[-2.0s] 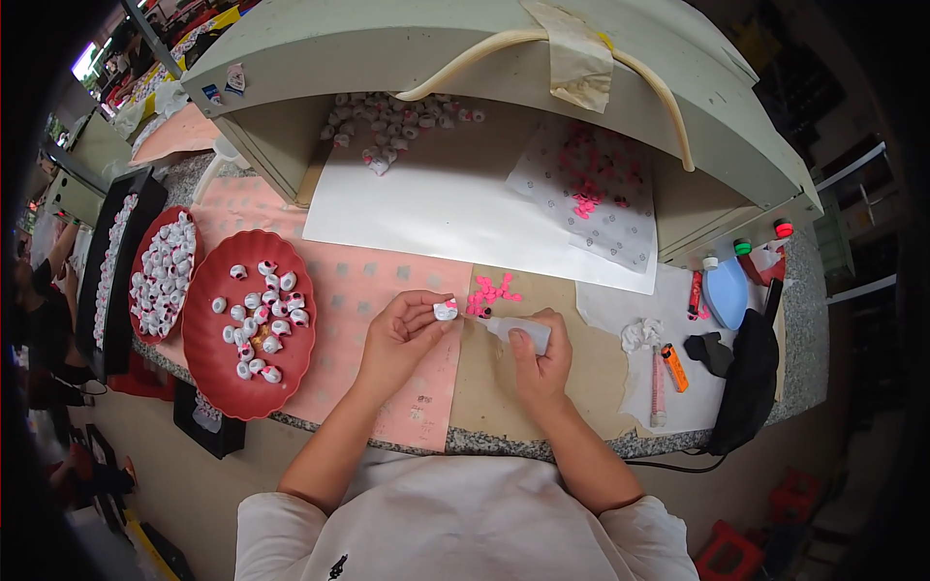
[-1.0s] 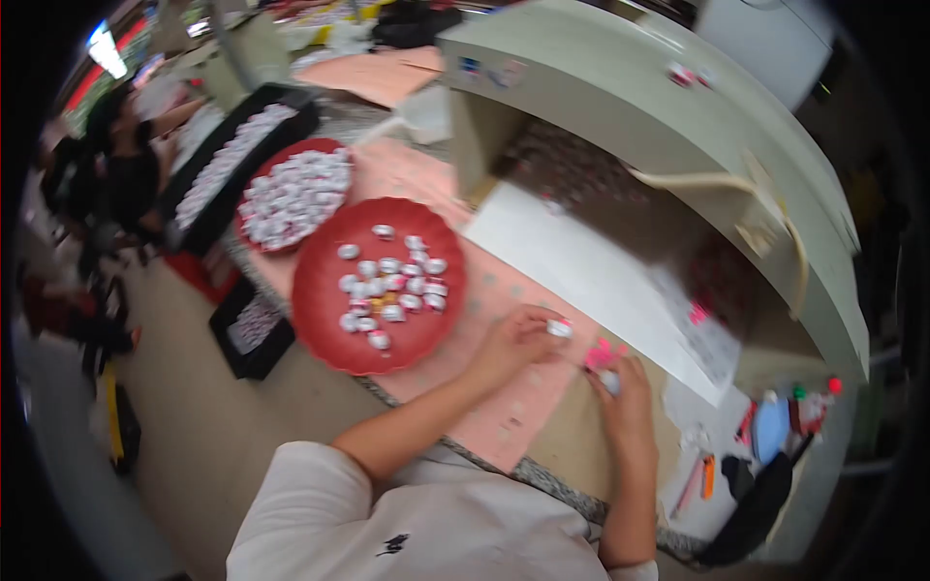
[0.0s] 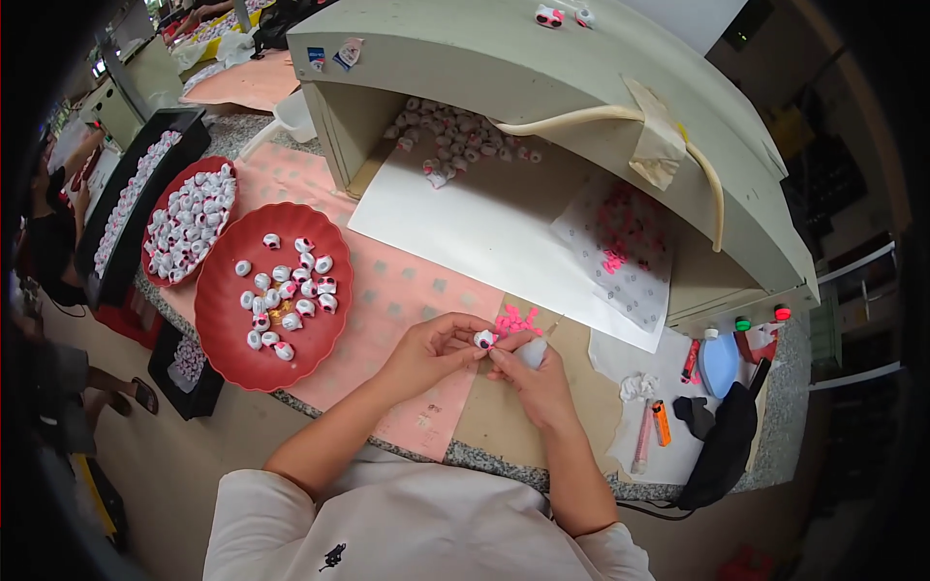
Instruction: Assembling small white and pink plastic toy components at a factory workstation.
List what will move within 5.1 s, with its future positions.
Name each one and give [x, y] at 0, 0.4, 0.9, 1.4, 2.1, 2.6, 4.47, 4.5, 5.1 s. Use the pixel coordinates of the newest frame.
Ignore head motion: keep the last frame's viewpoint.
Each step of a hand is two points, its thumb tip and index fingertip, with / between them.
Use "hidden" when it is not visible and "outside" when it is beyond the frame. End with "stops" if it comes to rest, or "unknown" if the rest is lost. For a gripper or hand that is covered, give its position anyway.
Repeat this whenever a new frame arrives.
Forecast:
translucent glue bottle: [530, 353] [534, 352] [536, 335] [545, 369] [608, 349] [598, 353] [554, 332] [555, 340] [559, 369]
white toy head with pink bow: [484, 340] [491, 339] [499, 326] [504, 360] hidden hidden hidden hidden hidden
white toy head with pink bow: hidden hidden hidden hidden hidden hidden [468, 303] [467, 311] [473, 341]
handful of white toy heads: hidden hidden hidden hidden hidden [502, 171] [441, 281] stops
tiny pink toy sunglasses: [487, 344] [498, 343] [506, 330] [510, 363] hidden hidden hidden hidden hidden
left hand: [478, 354]/[488, 329] [485, 349]/[493, 328] [489, 335]/[496, 320] [490, 366]/[499, 351] [487, 233]/[483, 189] [525, 177]/[525, 153] [465, 324]/[472, 298] [464, 327]/[471, 301] [470, 356]/[475, 328]
right hand: [497, 353]/[500, 348] [501, 352]/[508, 340] [501, 340]/[508, 321] [505, 369]/[510, 356] [590, 343]/[603, 339] [579, 349]/[595, 348] [562, 339]/[556, 337] [566, 339]/[557, 338] [566, 368]/[562, 365]

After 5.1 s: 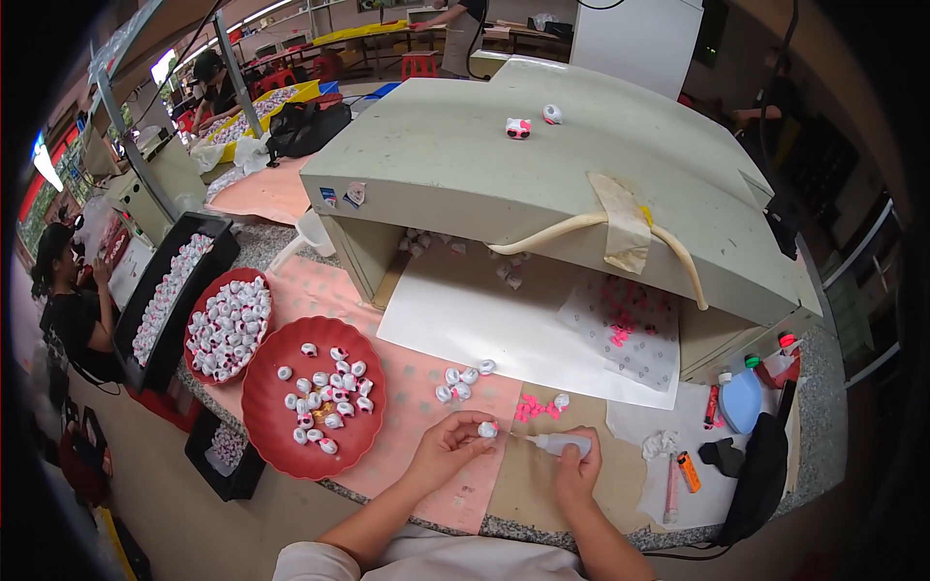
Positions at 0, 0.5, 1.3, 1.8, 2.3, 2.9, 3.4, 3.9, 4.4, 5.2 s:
translucent glue bottle: [562, 444] [551, 439] [546, 440] [549, 441] [557, 438] [559, 436] [555, 422] [543, 434] [533, 435] [536, 434]
left hand: [487, 442]/[489, 420] [490, 431]/[489, 408] [491, 434]/[492, 416] [493, 434]/[494, 414] [495, 432]/[493, 413] [499, 432]/[495, 414] [485, 425]/[483, 409] [474, 426]/[473, 406] [487, 438]/[490, 416] [495, 435]/[500, 421]
right hand: [567, 443]/[565, 440] [549, 438]/[558, 434] [544, 441]/[549, 437] [547, 440]/[552, 439] [556, 437]/[561, 436] [557, 435]/[562, 434] [549, 428]/[555, 427] [525, 429]/[524, 416] [506, 437]/[508, 432] [507, 439]/[511, 423]

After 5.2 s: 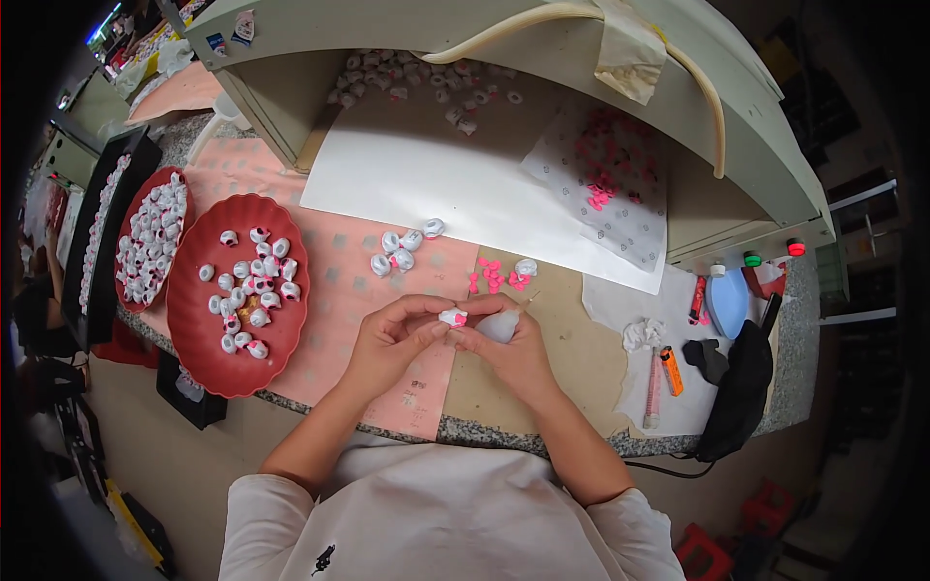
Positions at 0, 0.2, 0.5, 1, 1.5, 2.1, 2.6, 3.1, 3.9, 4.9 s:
translucent glue bottle: [498, 325] [500, 326] [490, 320] [540, 335] [603, 300] [547, 319] [530, 322] [511, 337] [506, 335] [517, 332]
white toy head with pink bow: [453, 318] [455, 320] [443, 316] [334, 317] hidden hidden hidden hidden hidden hidden
white toy head with pink bow: [526, 267] [526, 267] [526, 267] [526, 267] [530, 271] [423, 284] [435, 295] [438, 303] stops
tiny pink toy sunglasses: [461, 320] [462, 323] [450, 318] [343, 314] hidden hidden hidden hidden hidden hidden
left hand: [441, 328]/[447, 307] [443, 330]/[450, 308] [433, 325]/[440, 303] [331, 338]/[320, 307] [533, 288]/[545, 256] [420, 317]/[422, 270] [430, 318]/[426, 281] [433, 323]/[430, 296] stops
right hand: [458, 332]/[464, 309] [457, 332]/[463, 317] [444, 329]/[454, 315] [506, 319]/[507, 308] [577, 299]/[588, 287] [551, 317]/[548, 315] [527, 323]/[535, 317] [506, 337]/[514, 329] [501, 336]/[511, 330] [512, 331]/[522, 329]

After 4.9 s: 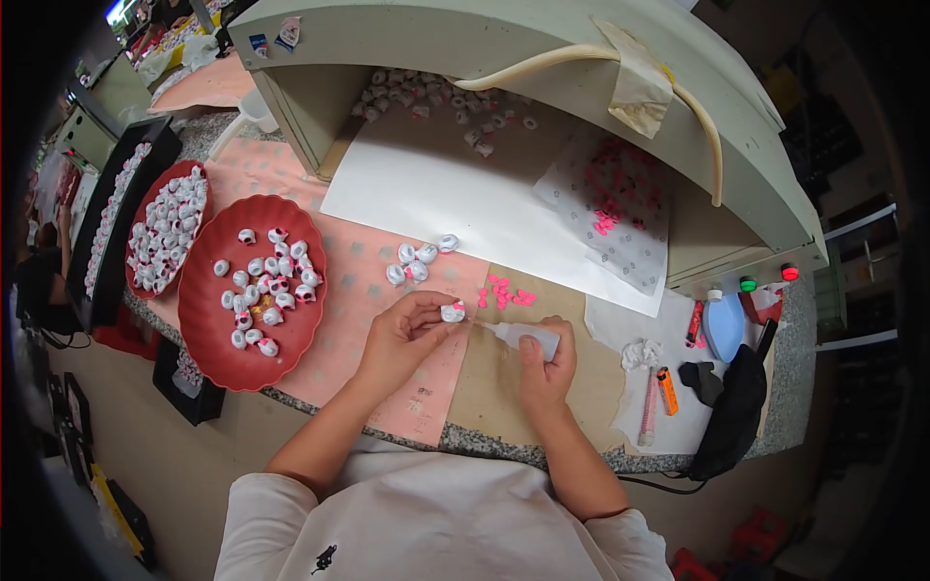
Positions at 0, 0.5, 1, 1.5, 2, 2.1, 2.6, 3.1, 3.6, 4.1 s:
translucent glue bottle: [527, 338] [534, 337] [516, 312] [502, 309] [508, 338] [504, 338] [503, 333] [512, 332] [512, 328] [494, 385]
white toy head with pink bow: [453, 312] [455, 311] [424, 296] [411, 296] [447, 322] [449, 325] [453, 329] [467, 327] [473, 325] [447, 379]
tiny pink toy sunglasses: hidden hidden hidden hidden [465, 330] [459, 331] [456, 333] [473, 332] [479, 328] [455, 385]
left hand: [450, 328]/[451, 301] [454, 328]/[451, 301] [423, 313]/[421, 285] [408, 314]/[408, 284] [442, 338]/[446, 307] [443, 340]/[448, 308] [446, 344]/[456, 314] [460, 337]/[471, 314] [462, 329]/[472, 312] [427, 391]/[444, 370]
right hand: [523, 337]/[532, 336] [530, 334]/[539, 335] [498, 319]/[517, 306] [472, 314]/[487, 304] [476, 339]/[477, 331] [472, 342]/[472, 334] [469, 341]/[472, 335] [479, 334]/[486, 320] [476, 337]/[483, 319] [441, 395]/[461, 373]

